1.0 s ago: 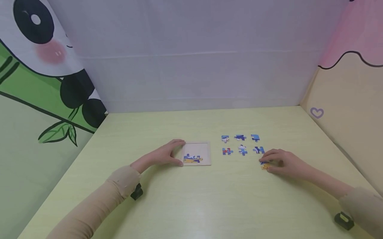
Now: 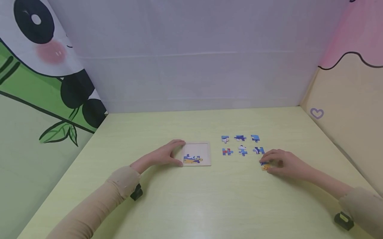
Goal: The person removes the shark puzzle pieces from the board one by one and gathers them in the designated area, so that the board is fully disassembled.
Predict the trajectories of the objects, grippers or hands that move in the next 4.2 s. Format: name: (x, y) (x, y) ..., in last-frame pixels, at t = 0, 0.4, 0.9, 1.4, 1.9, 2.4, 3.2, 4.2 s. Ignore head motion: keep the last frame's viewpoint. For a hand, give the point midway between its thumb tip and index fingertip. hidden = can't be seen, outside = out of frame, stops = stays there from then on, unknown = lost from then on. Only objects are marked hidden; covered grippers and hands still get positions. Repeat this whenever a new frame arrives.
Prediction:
right hand: (257, 167) (254, 164) (234, 156) (209, 154) (192, 156) (188, 159) stops

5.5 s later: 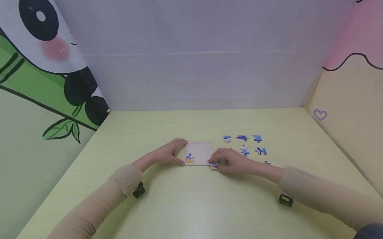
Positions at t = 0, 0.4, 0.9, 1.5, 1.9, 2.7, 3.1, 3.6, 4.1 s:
blue and orange puzzle edge piece: (214, 166) (225, 168) (238, 168) (244, 166) (248, 167) stops
right hand: (208, 166) (220, 168) (232, 169) (238, 167) (241, 167) stops

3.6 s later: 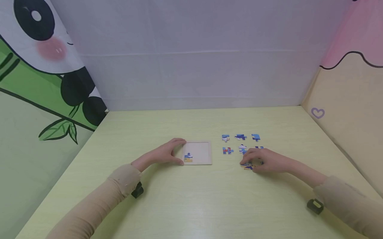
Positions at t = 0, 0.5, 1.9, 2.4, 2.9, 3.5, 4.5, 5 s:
blue and yellow puzzle corner piece: (188, 158) (188, 158) (188, 158) (188, 158) (188, 158) (188, 158) (202, 158) (215, 161)
right hand: (240, 166) (240, 166) (206, 149) (188, 153) (185, 157) (184, 157) (197, 156) (210, 159)

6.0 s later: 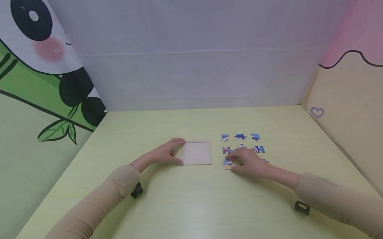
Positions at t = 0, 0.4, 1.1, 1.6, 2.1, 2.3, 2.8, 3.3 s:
left hand: (180, 151) (180, 152) (180, 151) (180, 151) (180, 152) (179, 152) (179, 151) (159, 137)
right hand: (223, 164) (224, 164) (224, 164) (224, 164) (224, 165) (225, 165) (228, 163) (248, 141)

